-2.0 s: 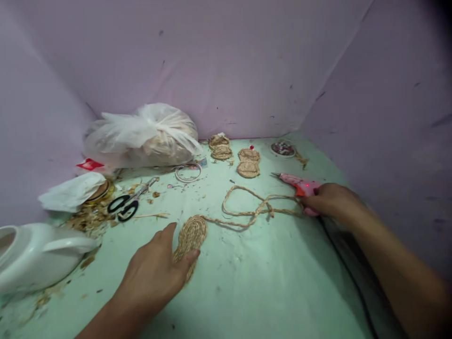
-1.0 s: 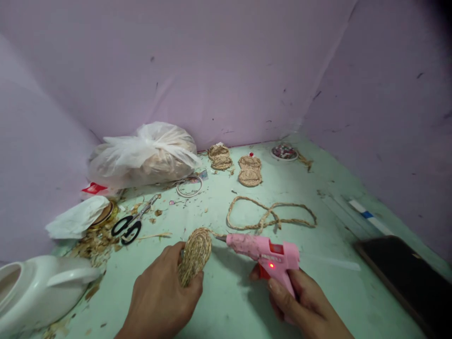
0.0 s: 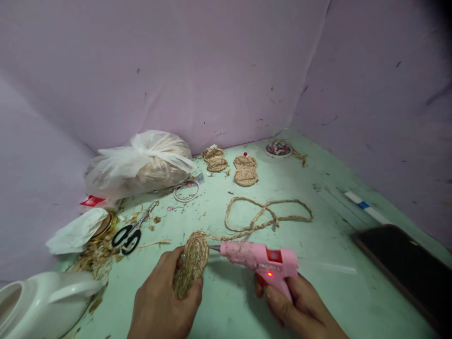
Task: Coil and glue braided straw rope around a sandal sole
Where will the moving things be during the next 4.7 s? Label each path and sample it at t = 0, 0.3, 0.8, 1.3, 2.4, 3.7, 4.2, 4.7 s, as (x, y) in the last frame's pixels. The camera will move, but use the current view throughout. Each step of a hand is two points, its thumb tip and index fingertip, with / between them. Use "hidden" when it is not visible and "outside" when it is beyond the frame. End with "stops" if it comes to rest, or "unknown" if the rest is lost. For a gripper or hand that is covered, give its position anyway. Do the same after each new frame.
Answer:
pink hot glue gun: (267, 263) (267, 263) (269, 262) (264, 261) (263, 268) hidden (278, 256) (299, 181)
right hand: (265, 282)/(257, 289) (265, 283)/(260, 293) (264, 282)/(262, 297) (262, 283)/(259, 295) (262, 291)/(252, 287) unknown

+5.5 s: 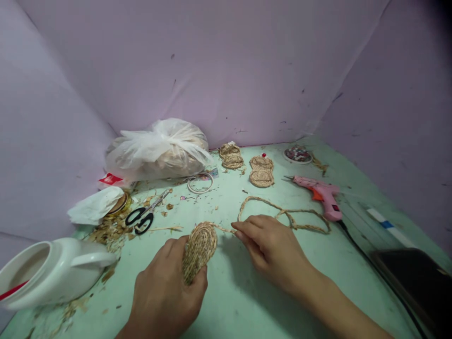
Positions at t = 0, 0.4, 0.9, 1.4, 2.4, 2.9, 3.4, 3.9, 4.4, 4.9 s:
coiled straw sandal sole: (198, 253) (197, 251) (198, 251) (197, 249) (214, 269) (210, 258) (211, 259) (217, 262) (221, 272) (224, 274)
braided straw rope: (279, 213) (287, 236) (286, 241) (285, 264) (291, 264) (286, 255) (284, 250) (268, 244) (273, 247) (277, 248)
left hand: (194, 263)/(190, 242) (192, 261)/(189, 242) (195, 260)/(190, 241) (198, 260)/(192, 246) (195, 280)/(195, 280) (195, 263)/(205, 243) (207, 274)/(209, 249) (210, 276)/(212, 247) (212, 294)/(212, 241) (219, 293)/(216, 264)
right hand: (241, 232)/(231, 233) (230, 246)/(221, 251) (227, 253)/(218, 262) (223, 263)/(210, 264) (227, 262)/(220, 259) (227, 280)/(214, 245) (232, 276)/(217, 242) (281, 266)/(271, 245) (291, 290)/(280, 258) (289, 235)/(298, 236)

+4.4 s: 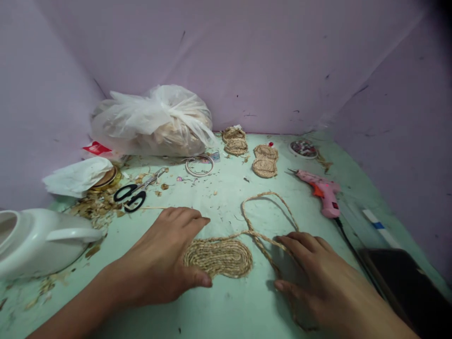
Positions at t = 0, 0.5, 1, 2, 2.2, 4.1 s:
coiled straw sandal sole: (217, 257) (218, 258) (211, 256) (211, 258) (212, 260) (202, 237)
braided straw rope: (268, 235) (273, 237) (269, 235) (229, 184) stops
left hand: (206, 278)/(208, 225) (212, 276)/(210, 248) (195, 265)/(207, 241) (196, 268)/(206, 230) (195, 269)/(200, 224) (177, 249)/(186, 247)
right hand: (281, 276)/(274, 246) (286, 225)/(293, 228) (278, 221)/(279, 228) (240, 216)/(234, 201) (231, 287)/(227, 256) unknown

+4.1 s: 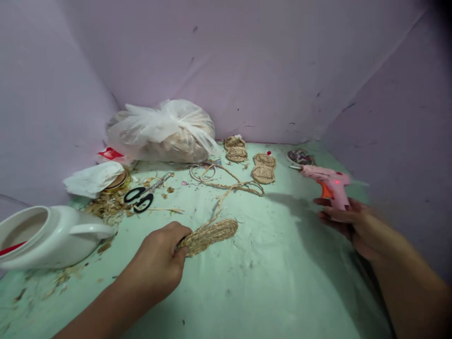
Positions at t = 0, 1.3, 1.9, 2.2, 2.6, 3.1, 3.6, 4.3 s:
pink hot glue gun: hidden (269, 262) (267, 260) (268, 261) (274, 258) (271, 257) (287, 255) (285, 252)
left hand: (184, 245)/(192, 245) (184, 253)/(191, 263) (185, 253)/(192, 262) stops

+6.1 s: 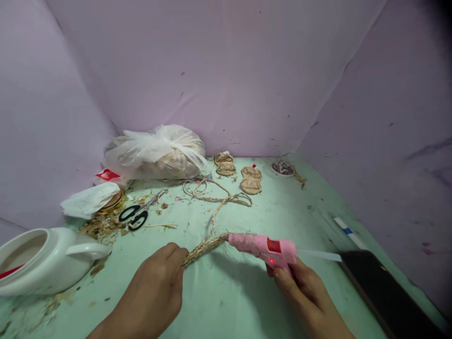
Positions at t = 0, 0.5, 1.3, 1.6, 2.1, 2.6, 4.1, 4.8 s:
pink hot glue gun: (270, 250) (275, 246) (291, 234) (296, 230) stops
coiled straw sandal sole: (201, 250) (201, 249) (201, 269) (197, 268) (196, 276) stops
braided straw rope: (220, 199) (220, 199) (220, 199) (220, 199) (220, 199) (223, 208) (228, 210) (229, 210)
left hand: (180, 263)/(187, 272) (180, 264)/(187, 271) (178, 283)/(178, 288) (166, 274)/(170, 272) (190, 300)/(193, 302) (179, 293)/(190, 286) (182, 295)/(191, 276) (186, 293)/(196, 278)

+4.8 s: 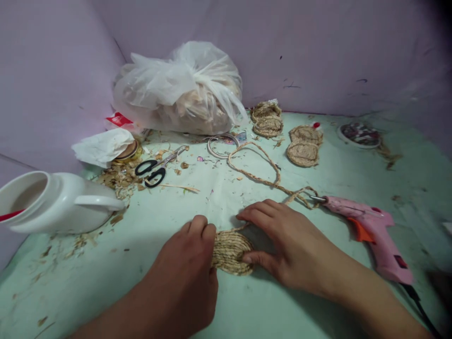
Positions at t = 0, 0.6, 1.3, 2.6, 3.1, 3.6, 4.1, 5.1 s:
coiled straw sandal sole: (220, 251) (220, 251) (222, 251) (215, 244) (216, 243) (218, 243) (217, 245) (213, 250)
braided straw rope: (270, 183) (270, 184) (274, 190) (275, 194) (275, 195) (275, 195) (274, 196) (276, 198)
left hand: (205, 267)/(216, 252) (203, 264)/(213, 255) (203, 264)/(212, 255) (205, 267)/(211, 257) (205, 265)/(209, 266) (208, 262)/(211, 254) (208, 266)/(213, 256) (209, 264)/(214, 247)
right hand: (244, 253)/(237, 223) (266, 228)/(255, 229) (270, 246)/(259, 252) (226, 266)/(215, 256) (225, 263)/(222, 269) (226, 264)/(222, 262) (228, 266)/(219, 272) (235, 284)/(211, 269)

